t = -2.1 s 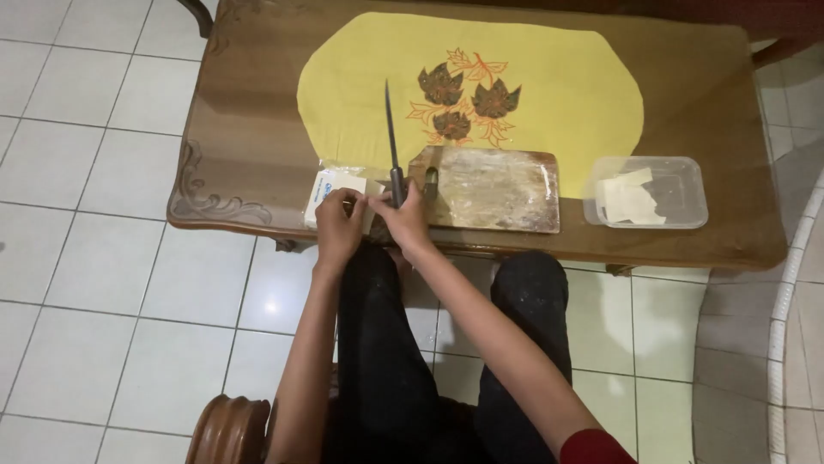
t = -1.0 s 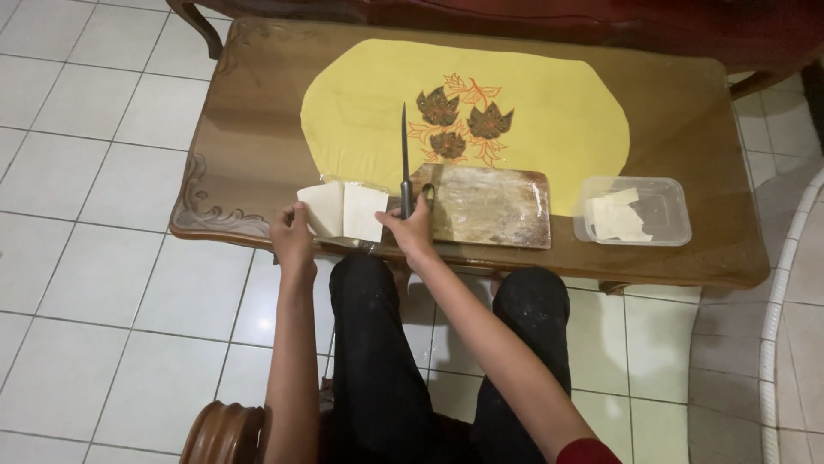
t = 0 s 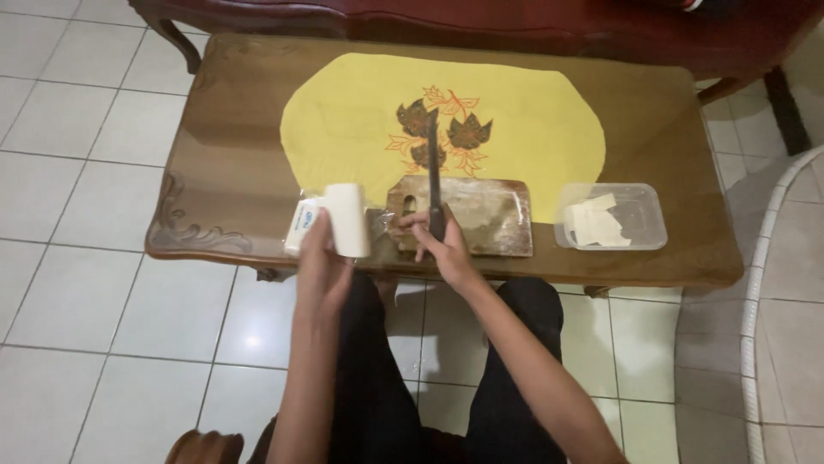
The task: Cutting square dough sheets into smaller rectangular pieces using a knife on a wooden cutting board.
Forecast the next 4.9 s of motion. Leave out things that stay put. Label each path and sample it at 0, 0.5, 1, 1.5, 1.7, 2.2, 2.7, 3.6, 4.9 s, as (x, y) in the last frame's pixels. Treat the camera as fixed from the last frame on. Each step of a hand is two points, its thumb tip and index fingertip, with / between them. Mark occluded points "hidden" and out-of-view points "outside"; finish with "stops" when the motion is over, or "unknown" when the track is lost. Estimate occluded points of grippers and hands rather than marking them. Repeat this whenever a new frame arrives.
black-handled knife: (434, 180) (514, 176) (554, 171) (528, 174) (534, 172) (452, 219) (459, 219) (446, 223) (484, 210)
square white dough sheet: (345, 219) (441, 216) (474, 209) (469, 231) (459, 218) (454, 208) (447, 206) (449, 213) (456, 217)
left hand: (324, 206)/(337, 201) (412, 191)/(419, 189) (425, 206)/(443, 185) (477, 217)/(482, 222) (470, 203)/(473, 197) (467, 211)/(471, 179) (457, 210)/(462, 183) (447, 210)/(463, 189) (452, 207)/(468, 191)
right hand: (412, 220)/(419, 219) (465, 212)/(486, 210) (499, 196)/(512, 198) (488, 206)/(504, 208) (502, 200)/(512, 204) (458, 238)/(456, 234) (465, 231)/(471, 239) (463, 235)/(462, 249) (503, 224)/(501, 240)

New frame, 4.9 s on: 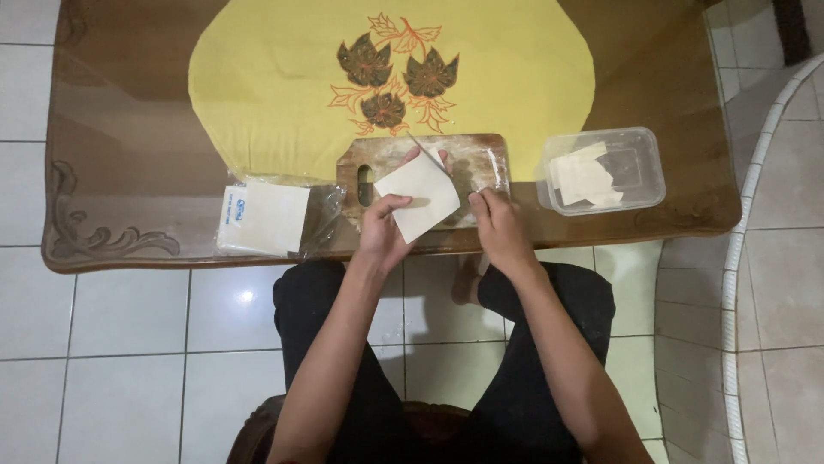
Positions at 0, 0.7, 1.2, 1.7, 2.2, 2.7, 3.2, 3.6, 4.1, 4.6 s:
black-handled knife: (452, 178) (451, 184) (448, 186) (430, 198) (412, 202) (424, 201) (432, 193) (438, 185) (451, 180) (461, 173)
square white dough sheet: (417, 195) (419, 199) (417, 194) (396, 184) (393, 183) (399, 187) (401, 186) (399, 187) (396, 191) (409, 198)
left hand: (410, 185)/(430, 159) (411, 190)/(433, 170) (409, 194)/(428, 172) (387, 178)/(401, 142) (385, 184)/(400, 143) (393, 188)/(411, 149) (395, 188)/(412, 149) (394, 194)/(412, 155) (384, 191)/(407, 148) (382, 163)/(404, 142)
right hand: (475, 195)/(475, 212) (466, 199)/(468, 213) (460, 193)/(464, 211) (448, 209)/(440, 227) (425, 218)/(432, 217) (429, 218)/(435, 220) (439, 205)/(445, 210) (452, 202)/(458, 203) (465, 196)/(459, 215) (435, 207)/(464, 178)

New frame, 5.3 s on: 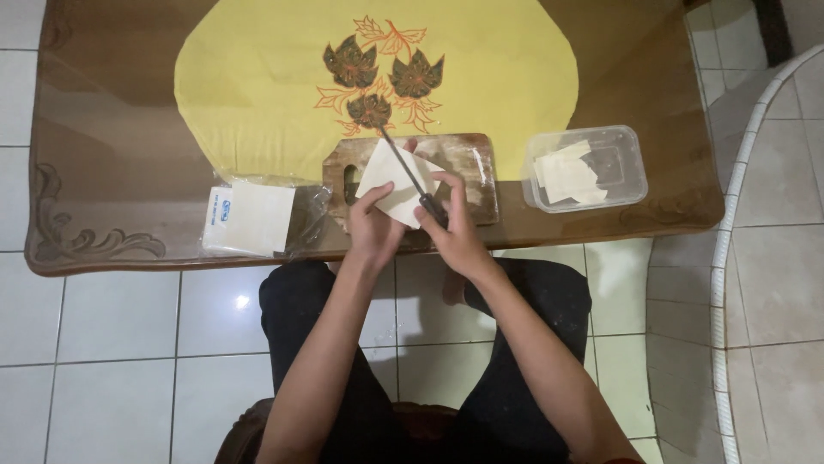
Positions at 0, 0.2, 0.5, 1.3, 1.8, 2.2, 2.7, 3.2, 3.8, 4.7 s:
black-handled knife: (416, 184) (396, 198) (397, 197) (419, 192) (417, 198) (424, 189) (401, 197) (416, 183) (406, 191) (423, 187)
square white dough sheet: (398, 182) (402, 182) (401, 183) (396, 197) stops
left hand: (396, 169)/(405, 142) (405, 187)/(413, 150) (404, 188)/(410, 148) (400, 189)/(414, 163) (394, 189)/(407, 164) (395, 189)/(410, 166) (391, 184)/(406, 157) (385, 196)/(399, 175) (388, 179)/(405, 156) (394, 176)/(408, 152)
right hand: (414, 204)/(429, 175) (412, 219)/(411, 183) (416, 215)/(421, 172) (435, 203)/(443, 153) (427, 208)/(435, 155) (429, 197)/(440, 148) (414, 212)/(425, 173) (428, 193)/(442, 165) (413, 203)/(426, 175) (428, 195)/(439, 173)

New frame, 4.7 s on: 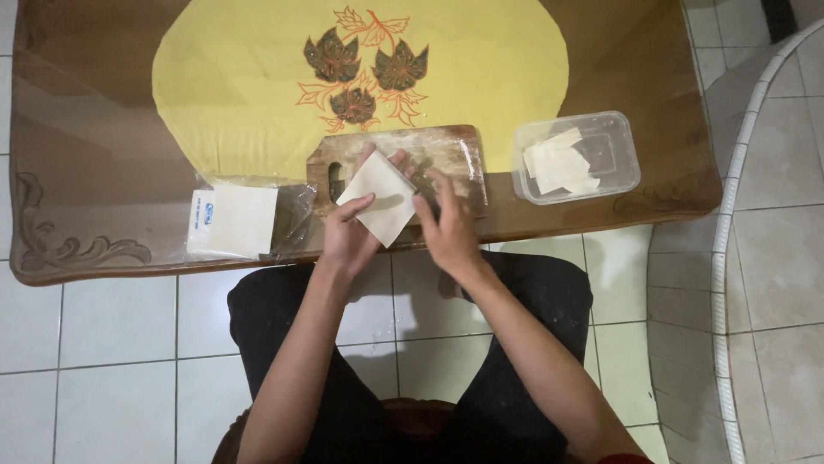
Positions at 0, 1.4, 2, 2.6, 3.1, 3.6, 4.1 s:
black-handled knife: (409, 184) (438, 156) (414, 179) (425, 184) (435, 154) (441, 160) (403, 180)
square white dough sheet: (377, 197) (374, 187) (382, 199) (384, 202) (385, 203) (391, 183) (397, 178)
left hand: (376, 175)/(391, 150) (365, 182)/(370, 132) (372, 184)/(386, 156) (384, 180)/(396, 150) (377, 179)/(398, 153) (346, 177)/(382, 154) (394, 204)/(405, 179)
right hand: (414, 192)/(426, 169) (452, 176)/(463, 143) (417, 194)/(449, 144) (426, 187)/(455, 142) (419, 205)/(431, 177) (391, 204)/(450, 170) (393, 216)/(430, 164)

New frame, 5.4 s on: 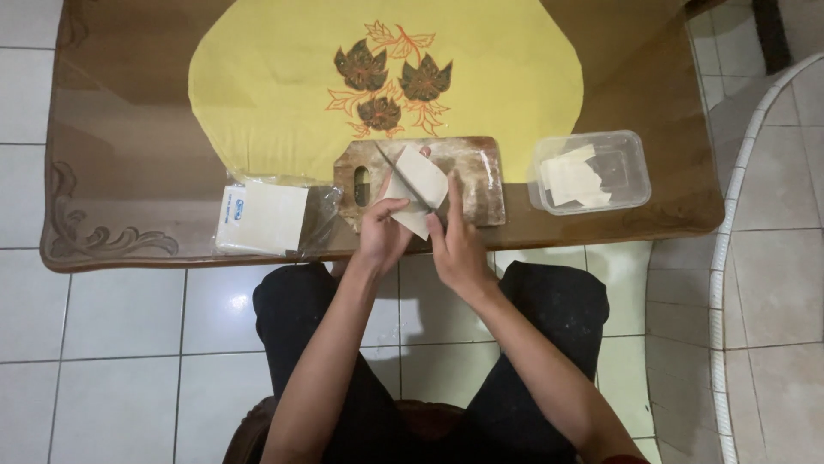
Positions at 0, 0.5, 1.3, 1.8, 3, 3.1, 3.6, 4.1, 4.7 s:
black-handled knife: (413, 191) (440, 194) (421, 205) (458, 190) (456, 176) (455, 182) (482, 162) (491, 153) (416, 204)
square white dough sheet: (415, 188) (412, 192) (413, 191) (414, 193) (424, 197) (425, 198) (428, 192) (437, 196) (408, 183)
left hand: (411, 201)/(412, 161) (409, 192)/(404, 150) (403, 197)/(398, 146) (402, 199)/(398, 145) (420, 210)/(409, 150) (422, 209)/(411, 149) (412, 203)/(400, 142) (437, 203)/(441, 184) (411, 197)/(411, 174)
right hand: (427, 213)/(451, 171) (446, 202)/(467, 175) (429, 221)/(446, 193) (454, 205)/(470, 181) (469, 199)/(481, 171) (464, 204)/(474, 174) (445, 202)/(488, 161) (462, 186)/(507, 149) (431, 220)/(444, 190)

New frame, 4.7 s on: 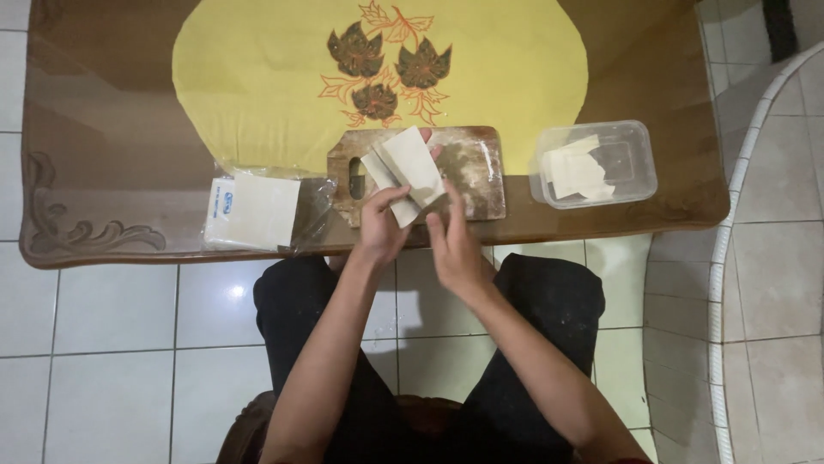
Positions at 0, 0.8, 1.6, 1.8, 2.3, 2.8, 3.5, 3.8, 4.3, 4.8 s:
black-handled knife: (413, 197) (435, 181) (410, 189) (437, 191) (456, 191) (466, 183) (412, 206) (468, 178) (449, 193) (443, 181)
square white dough sheet: (404, 174) (395, 174) (407, 180) (410, 184) (406, 188) (406, 187) (433, 187) (413, 182) (407, 184) (404, 181)
left hand: (408, 188)/(408, 164) (403, 170)/(402, 145) (415, 175)/(425, 152) (421, 169)/(428, 147) (409, 188)/(416, 167) (414, 180)/(417, 155) (412, 167)/(457, 169) (416, 168)/(422, 140) (412, 184)/(416, 137) (408, 190)/(412, 154)
right hand: (429, 214)/(442, 181) (442, 193)/(468, 156) (427, 210)/(454, 164) (437, 204)/(469, 162) (458, 204)/(486, 165) (465, 197)/(481, 169) (427, 224)/(425, 207) (451, 198)/(458, 184) (456, 213)/(492, 167) (454, 204)/(487, 160)

